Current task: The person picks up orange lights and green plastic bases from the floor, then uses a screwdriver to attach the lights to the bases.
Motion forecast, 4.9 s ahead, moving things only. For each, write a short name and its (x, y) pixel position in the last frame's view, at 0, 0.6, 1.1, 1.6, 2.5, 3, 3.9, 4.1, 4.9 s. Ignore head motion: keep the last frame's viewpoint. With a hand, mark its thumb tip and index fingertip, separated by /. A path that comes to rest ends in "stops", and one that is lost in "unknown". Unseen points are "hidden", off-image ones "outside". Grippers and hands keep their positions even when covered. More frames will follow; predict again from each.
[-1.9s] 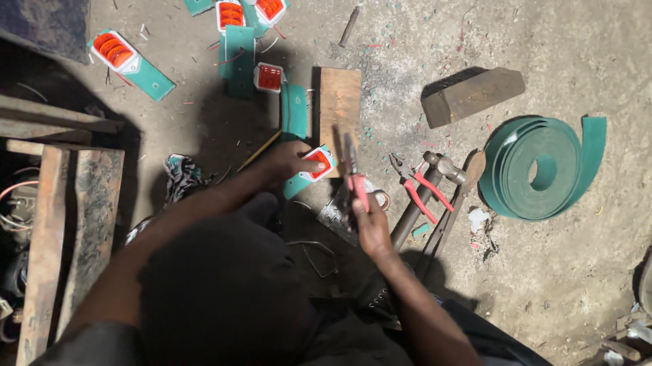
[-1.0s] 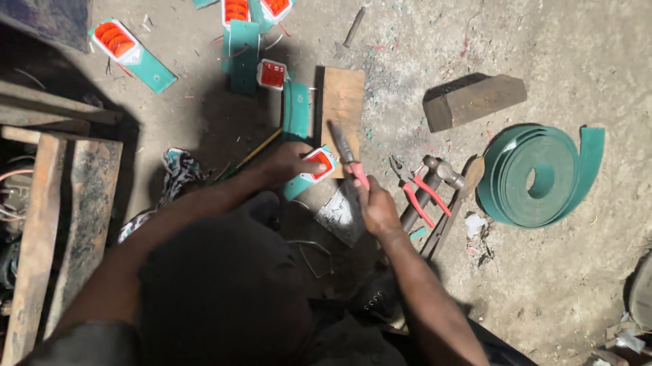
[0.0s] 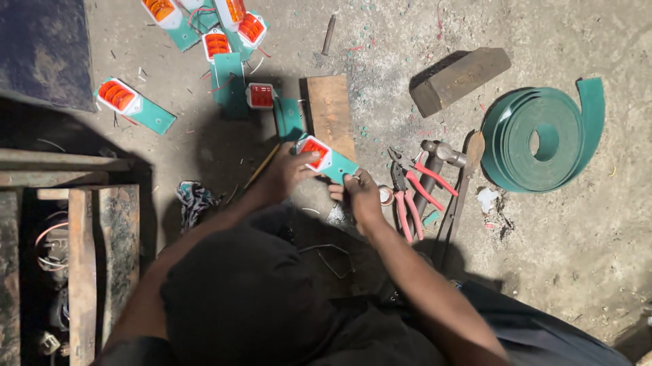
orange light on green base: (326, 161) (316, 151) (317, 151) (314, 156) (316, 164) (319, 167) (313, 170) stops
left hand: (309, 158)/(307, 143) (308, 163)/(306, 159) (306, 162)/(306, 145) (308, 169)/(309, 151) (308, 178)/(308, 158) (312, 181)/(311, 161) stops
right hand: (346, 178)/(344, 171) (360, 190)/(357, 190) (347, 215)/(343, 209) (343, 217)/(345, 205) (338, 216)/(347, 200) (342, 217)/(349, 213) (328, 174)/(328, 158) (317, 190)/(313, 159) (332, 166)/(331, 161)

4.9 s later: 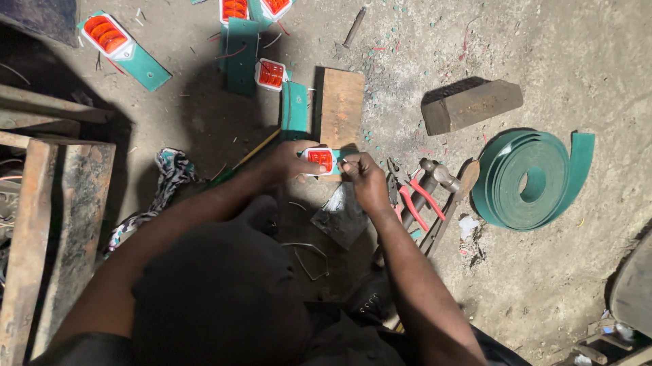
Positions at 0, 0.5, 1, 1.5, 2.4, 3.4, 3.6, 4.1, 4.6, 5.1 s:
orange light on green base: (327, 161) (326, 161) (329, 165) (335, 161) (336, 161) (335, 160) (332, 164) (331, 167) (344, 158) (379, 176)
pink-handled combination pliers: (394, 195) (394, 195) (395, 204) (396, 210) (395, 181) (426, 194) (361, 182) (356, 197) (395, 208) (403, 212)
left hand: (322, 172)/(324, 154) (323, 173)/(327, 156) (324, 174)/(326, 159) (329, 173)/(331, 164) (329, 171)/(330, 157) (328, 171)/(329, 156) (328, 171)/(329, 159) (324, 176)/(326, 166) (333, 165)/(338, 156) (347, 176)/(349, 150)
right hand: (347, 163)/(346, 157) (336, 164)/(334, 161) (359, 168)/(359, 161) (383, 240)/(400, 220) (383, 205)/(371, 195) (404, 211)/(384, 193) (358, 196)/(355, 191) (350, 211)/(349, 211) (377, 219)/(399, 214) (383, 176)/(379, 170)

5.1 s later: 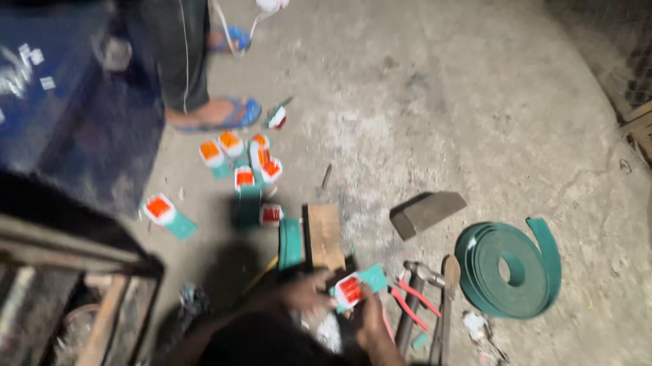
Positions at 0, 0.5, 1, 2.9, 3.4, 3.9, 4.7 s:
orange light on green base: (359, 286) (513, 264) (528, 258) (522, 236) (516, 234) (521, 237) (505, 230)
left hand: (332, 293)/(330, 272) (277, 307)/(273, 295) (252, 291)/(245, 287) unknown
right hand: (359, 284)/(357, 281) (523, 273)/(513, 253) (534, 252)/(526, 246) (495, 241)/(517, 230) (495, 237)/(515, 227) (499, 240)/(519, 228) (484, 233)/(496, 224)

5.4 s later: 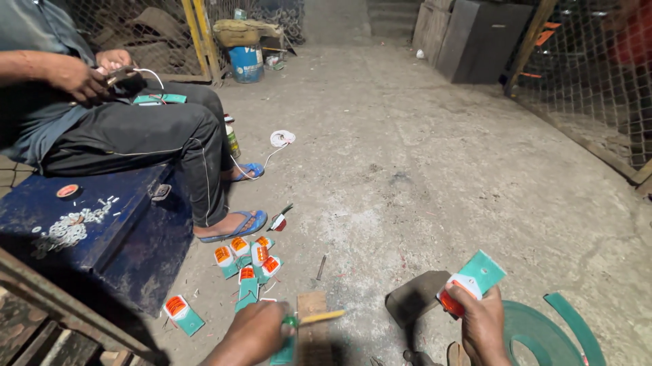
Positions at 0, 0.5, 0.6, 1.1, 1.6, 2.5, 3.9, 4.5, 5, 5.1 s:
orange light on green base: (471, 282) (488, 288) (492, 290) (488, 278) (481, 276) (488, 282) (496, 289) (499, 289) (489, 289) (492, 290)
yellow screwdriver with green handle: (309, 319) (379, 305) (384, 314) (382, 329) (383, 324) (400, 316) (400, 336) (395, 317) (390, 318) (392, 325)
left hand: (286, 335)/(281, 329) (335, 328)/(334, 313) (338, 337)/(339, 327) (335, 362)/(339, 341) (337, 364)/(338, 338) (342, 348)/(347, 333) (353, 344)/(351, 345) (350, 340)/(351, 332) (345, 335)/(346, 333) (343, 331)/(344, 329)
right hand: (453, 286)/(465, 278) (464, 291)/(471, 287) (461, 289)/(471, 283) (460, 285)/(484, 273) (454, 283)/(480, 271) (459, 284)/(499, 283) (467, 290)/(506, 294) (470, 290)/(508, 295) (462, 290)/(501, 295) (461, 290)/(499, 294)

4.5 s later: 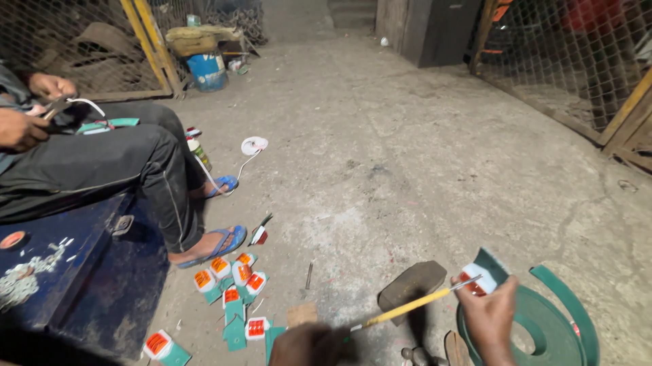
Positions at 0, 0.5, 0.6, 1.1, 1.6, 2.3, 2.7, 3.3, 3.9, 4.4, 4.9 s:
orange light on green base: (483, 274) (474, 275) (477, 276) (465, 276) (457, 277) (453, 281) (446, 282) (442, 281) (454, 281) (470, 286) (456, 276)
yellow screwdriver with green handle: (385, 317) (380, 319) (382, 326) (380, 332) (380, 335) (362, 138) (365, 140) (367, 146) (370, 193) (373, 314) (364, 328)
left hand: (342, 349)/(341, 340) (335, 344)/(336, 343) (333, 340)/(333, 337) (335, 350)/(332, 339) outside (361, 142)/(360, 145) (364, 143)/(364, 145) (367, 145)/(364, 147) (352, 205)/(354, 202) (330, 341)/(333, 324) outside/(329, 344)
right hand: (456, 278)/(493, 279) (448, 280)/(486, 280) (447, 280)/(484, 279) (440, 283)/(475, 281) (438, 285)/(471, 279) (432, 289)/(465, 282) (427, 293)/(456, 282) (424, 293)/(450, 280) (433, 288)/(457, 278) (450, 288)/(464, 287) (434, 284)/(459, 272)

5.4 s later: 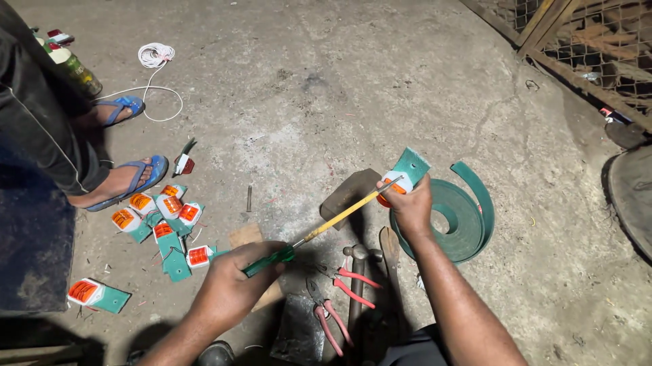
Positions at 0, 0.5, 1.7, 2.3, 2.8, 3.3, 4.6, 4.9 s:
yellow screwdriver with green handle: (321, 230) (328, 236) (333, 230) (332, 246) (328, 229) (319, 239) (332, 237) (326, 233)
left hand: (281, 270)/(284, 252) (276, 271)/(289, 267) (282, 253)/(293, 259) (294, 270)/(296, 264) (294, 261)/(292, 258) (285, 278)/(290, 269) (285, 258)/(296, 255) (296, 257)/(278, 264)
right hand: (379, 183)/(405, 172) (378, 186)/(404, 174) (389, 185)/(429, 175) (385, 190)/(418, 180) (389, 193)/(419, 182) (388, 195)/(420, 185) (381, 180)/(416, 169) (386, 182)/(418, 172)

